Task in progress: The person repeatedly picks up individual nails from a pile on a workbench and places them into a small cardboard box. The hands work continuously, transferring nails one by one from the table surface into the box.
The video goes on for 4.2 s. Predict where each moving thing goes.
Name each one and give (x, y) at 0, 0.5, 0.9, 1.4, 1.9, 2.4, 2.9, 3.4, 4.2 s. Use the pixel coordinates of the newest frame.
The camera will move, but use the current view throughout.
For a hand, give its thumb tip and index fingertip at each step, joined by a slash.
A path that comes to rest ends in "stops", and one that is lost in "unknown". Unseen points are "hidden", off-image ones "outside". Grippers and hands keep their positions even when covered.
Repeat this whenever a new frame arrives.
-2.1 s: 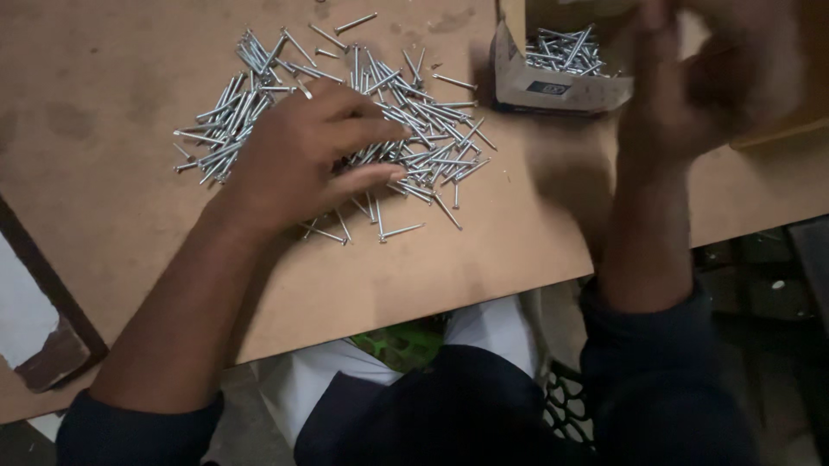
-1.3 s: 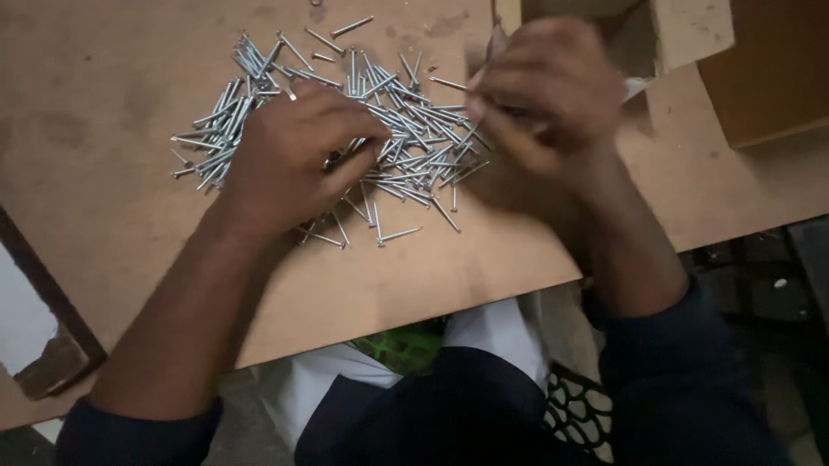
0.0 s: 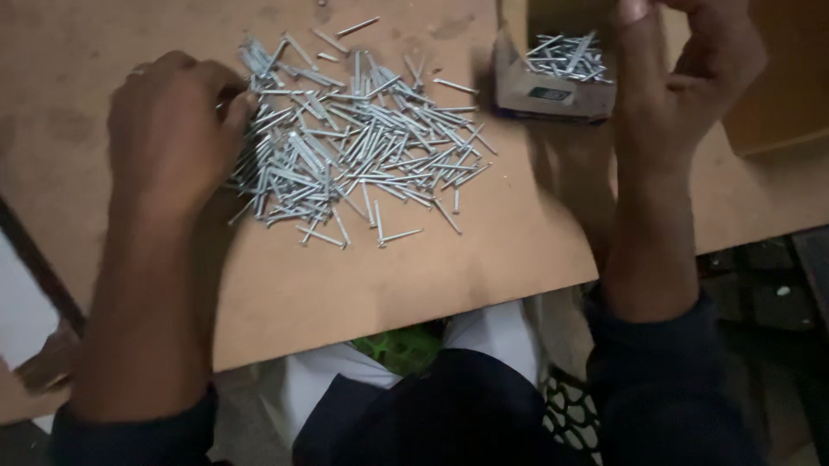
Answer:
silver nail: hidden hidden hidden (224, 74) (285, 92) (389, 164) hidden hidden hidden
silver nail: hidden hidden hidden hidden (291, 95) (371, 170) (344, 124) hidden hidden
left hand: (250, 99)/(237, 89) (241, 97)/(237, 78) (230, 76)/(236, 61) (218, 36)/(217, 17) (279, 58)/(285, 45) (380, 133)/(394, 123) (340, 93)/(346, 79) (368, 136)/(364, 115) (221, 48)/(216, 26)
right hand: (635, 7)/(644, 2) (551, 61)/(549, 57) (524, 87)/(524, 76) (493, 103)/(493, 97) (442, 135)/(445, 121) (406, 195)/(389, 187) outside (478, 119)/(488, 97) (627, 30)/(630, 13)

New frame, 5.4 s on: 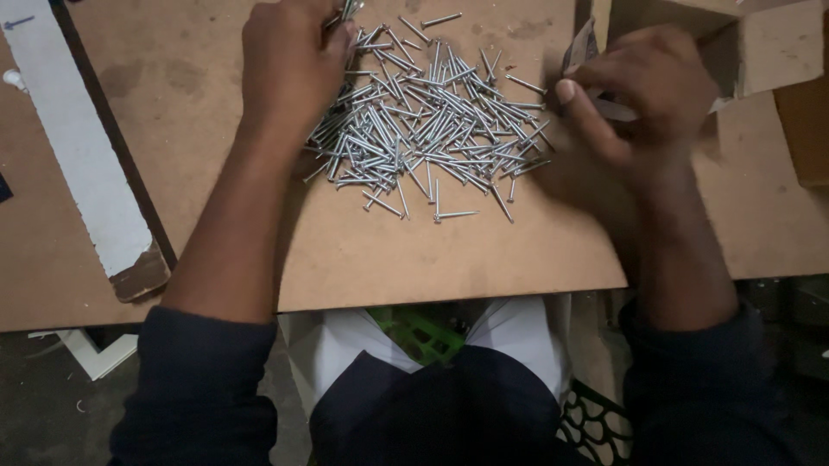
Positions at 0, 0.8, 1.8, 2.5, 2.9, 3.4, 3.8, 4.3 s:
small bunch of silver nails: (347, 10) (460, 99) (460, 109) (467, 110) (465, 103) (465, 110) (443, 40) (453, 52)
left hand: (353, 32)/(346, 16) (449, 112)/(472, 101) (450, 115)/(465, 120) (462, 122)/(484, 106) (454, 119)/(478, 93) (453, 118)/(478, 110) (432, 58)/(453, 39) (443, 76)/(461, 57)
right hand: (580, 85)/(579, 86) (505, 114)/(500, 103) (488, 128)/(499, 113) (499, 126)/(503, 113) (512, 117)/(514, 104) (492, 131)/(486, 117) (454, 173)/(437, 168) (450, 170)/(442, 165)

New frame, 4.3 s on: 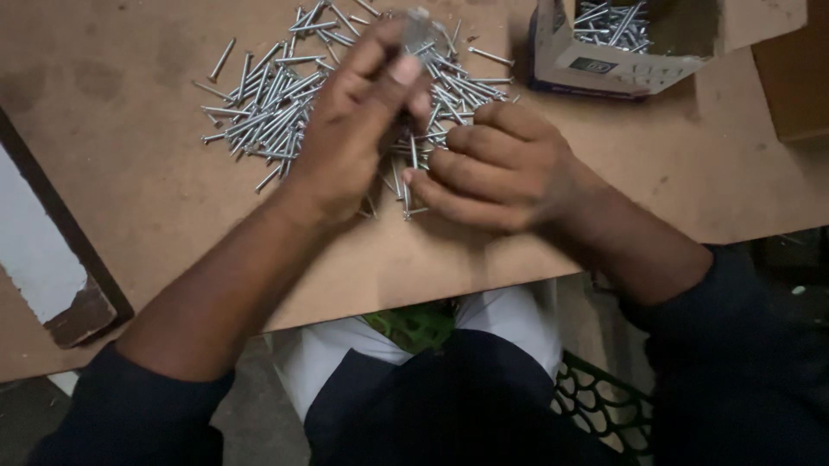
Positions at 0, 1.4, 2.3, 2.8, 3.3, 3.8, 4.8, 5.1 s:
small bunch of silver nails: (417, 32) (449, 77) (432, 62) (443, 81) (422, 49) (419, 51) (382, 22) (392, 29)
silver nail: hidden hidden hidden (472, 114) outside hidden hidden hidden
left hand: (408, 62)/(426, 37) (438, 99)/(469, 89) (423, 81)/(449, 74) (436, 97)/(462, 88) (415, 71)/(441, 48) (414, 72)/(438, 54) (390, 41)/(411, 29) (404, 58)/(416, 39)
right hand: (426, 169)/(417, 166) (484, 88)/(491, 72) (587, 22)/(595, 11) (459, 105)/(474, 94) (706, 5)/outside outside outside outside

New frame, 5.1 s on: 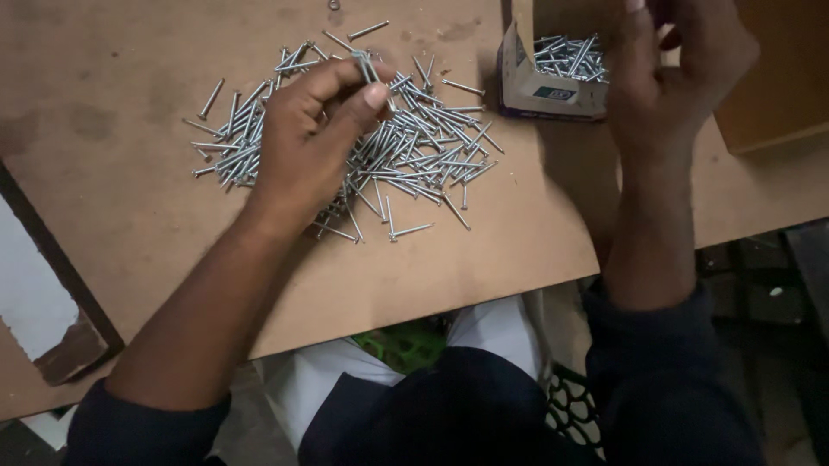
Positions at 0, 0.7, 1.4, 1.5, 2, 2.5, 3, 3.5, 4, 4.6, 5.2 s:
small bunch of silver nails: (369, 71) (430, 145) hidden hidden hidden hidden hidden hidden hidden hidden hidden
silver nail: hidden (435, 139) (585, 13) hidden hidden hidden hidden hidden hidden hidden hidden
silver nail: hidden hidden (418, 124) (414, 122) (427, 145) hidden hidden hidden hidden hidden hidden
left hand: (381, 96)/(391, 79) (431, 171)/(425, 147) (420, 146)/(408, 121) (421, 146)/(408, 119) (429, 168)/(426, 125) (366, 91)/(360, 56) (290, 77)/(298, 54) (337, 135)/(348, 95) (352, 139)/(349, 121) (355, 129)/(347, 114) (389, 119)/(397, 111)
right hand: (617, 7)/(621, 3) (440, 152)/(443, 126) (658, 29)/outside (628, 27)/(655, 3) (443, 158)/(439, 135) (632, 30)/(650, 20) (607, 48)/(609, 34) (499, 143)/(496, 125) (431, 162)/(426, 144) (431, 150)/(430, 135) (423, 129)/(421, 93)

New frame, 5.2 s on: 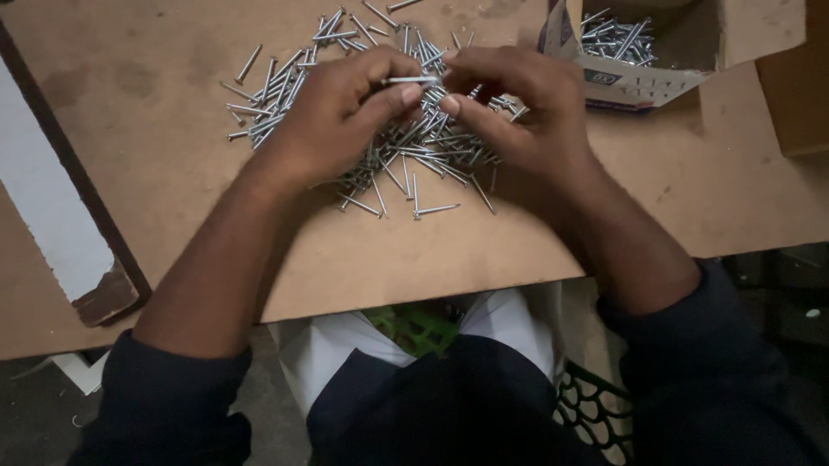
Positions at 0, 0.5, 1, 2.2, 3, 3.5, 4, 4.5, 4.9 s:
silver nail: hidden hidden hidden hidden hidden (429, 99) (558, 25) hidden hidden
silver nail: hidden hidden hidden hidden hidden hidden (384, 53) (408, 57) (461, 101)
left hand: (416, 90)/(425, 83) (421, 84)/(438, 84) (412, 75)/(429, 79) (420, 98)/(438, 91) (414, 98)/(429, 86) (420, 100)/(436, 95) (384, 47)/(400, 45) (409, 79)/(414, 66) (458, 124)/(458, 100)
right hand: (450, 101)/(451, 64) (457, 91)/(458, 69) (462, 81)/(464, 65) (460, 109)/(462, 79) outside (447, 131)/(438, 107) (613, 11)/(616, 3) (629, 13)/(642, 3) (490, 130)/(458, 90)

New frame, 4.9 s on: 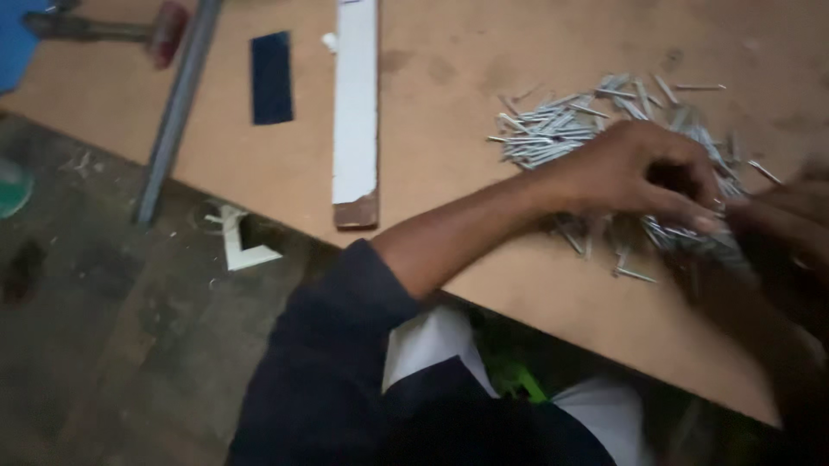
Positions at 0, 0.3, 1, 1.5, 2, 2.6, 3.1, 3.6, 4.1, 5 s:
small bunch of silver nails: hidden hidden hidden (607, 135) (642, 189) (631, 185) (643, 214) (628, 214) (631, 197) (646, 225)
silver nail: hidden hidden hidden hidden hidden hidden hidden (661, 215) outside hidden
left hand: (712, 228)/(718, 205) (648, 140)/(640, 102) (593, 125)/(590, 116) (653, 94)/(640, 104) (698, 149)/(697, 145) (682, 145)/(679, 142) (693, 186)/(696, 180) (686, 185)/(689, 179) (680, 166)/(682, 155) (682, 197)/(676, 181)

